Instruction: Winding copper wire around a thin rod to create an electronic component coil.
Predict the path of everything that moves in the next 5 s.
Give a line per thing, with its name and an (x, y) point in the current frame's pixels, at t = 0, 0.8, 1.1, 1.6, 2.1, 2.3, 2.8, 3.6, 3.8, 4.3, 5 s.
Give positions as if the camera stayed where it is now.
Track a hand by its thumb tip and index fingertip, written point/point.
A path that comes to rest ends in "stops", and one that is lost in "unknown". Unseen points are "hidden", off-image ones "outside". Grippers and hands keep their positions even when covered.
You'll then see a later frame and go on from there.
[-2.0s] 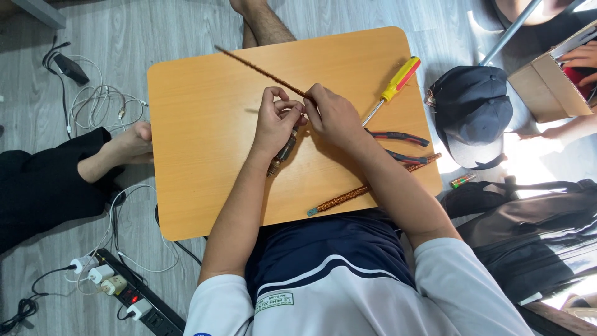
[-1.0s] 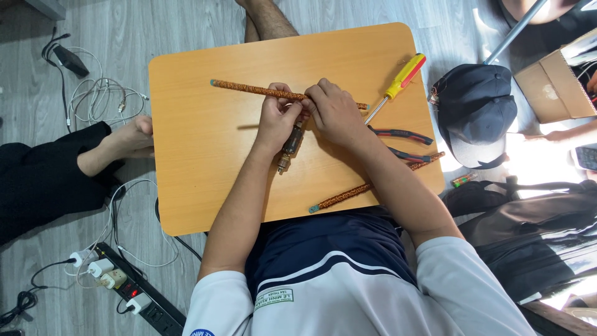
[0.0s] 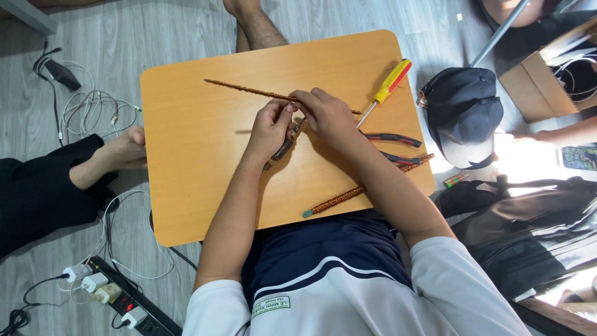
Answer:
thin rod wound with copper wire: (284, 97) (287, 91) (287, 97) (288, 102) (292, 105) (290, 100) (294, 105) stops
left hand: (289, 107)/(299, 111) (290, 107)/(297, 110) (291, 109)/(298, 111) (291, 112)/(298, 114) (293, 111)/(299, 117) (290, 109)/(297, 114) (290, 111)/(295, 120) (290, 113)/(298, 115) (290, 113)/(297, 124) (289, 110)/(296, 114) (287, 111)/(296, 113)

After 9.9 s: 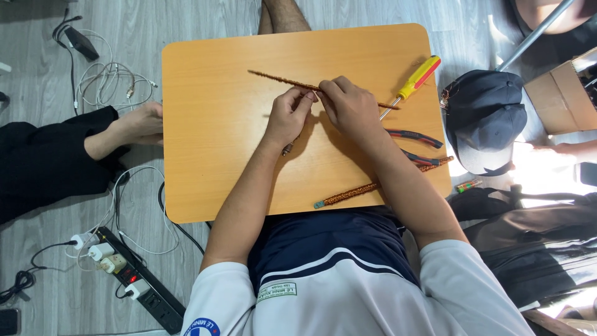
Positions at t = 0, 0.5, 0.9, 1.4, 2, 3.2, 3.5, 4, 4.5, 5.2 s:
thin rod wound with copper wire: (324, 91) (332, 90) (327, 89) (328, 92) (334, 86) (347, 82) (382, 82) (374, 72) (378, 74) (366, 68)
small motor armature: (295, 130) (296, 129) (298, 127) (298, 127) (294, 128) (354, 154) stops
left hand: (310, 96)/(316, 102) (310, 96)/(317, 104) (310, 95)/(316, 106) (306, 94)/(313, 101) (303, 91)/(311, 100) (312, 109)/(314, 101) (314, 107)/(316, 105) (309, 104)/(310, 101) (305, 101)/(305, 101) (293, 94)/(298, 95)
right hand: (321, 94)/(323, 88) (321, 91)/(328, 89) (321, 89)/(322, 83) (318, 93)/(321, 85) (326, 87)/(324, 77) (335, 88)/(332, 84) (338, 91)/(349, 89) (346, 70)/(356, 70) (345, 70)/(343, 64) (339, 63)/(352, 68)

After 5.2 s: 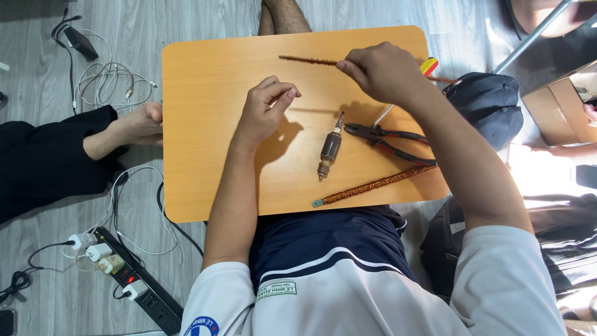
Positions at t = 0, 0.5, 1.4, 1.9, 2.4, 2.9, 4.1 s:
thin rod wound with copper wire: (368, 68) (360, 80) (383, 64) (402, 68) (399, 75) (390, 47) (404, 86)
left hand: (295, 93)/(299, 95) (289, 94)/(293, 88) (306, 94)/(310, 92) (314, 104)/(310, 100) (320, 110)/(326, 105) (320, 115)/(313, 116) (329, 127)/(332, 128)
right hand: (340, 63)/(353, 68) (340, 95)/(343, 86) (344, 55)/(365, 62) (359, 65)/(371, 62) (356, 73)/(369, 74) (374, 38)/(382, 63) (347, 85)/(348, 78)

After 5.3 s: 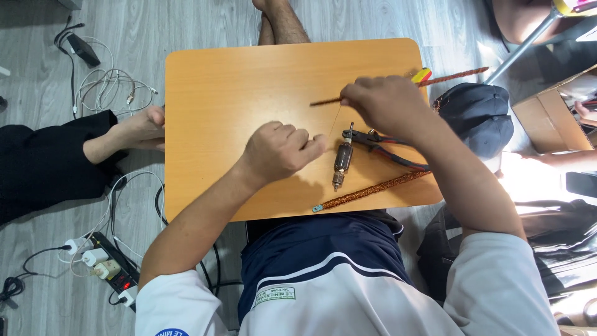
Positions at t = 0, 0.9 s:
thin rod wound with copper wire: (399, 88) (379, 134)
left hand: (313, 134)/(311, 141) (300, 105)/(293, 116)
right hand: (348, 100)/(352, 97) (336, 156)/(343, 151)

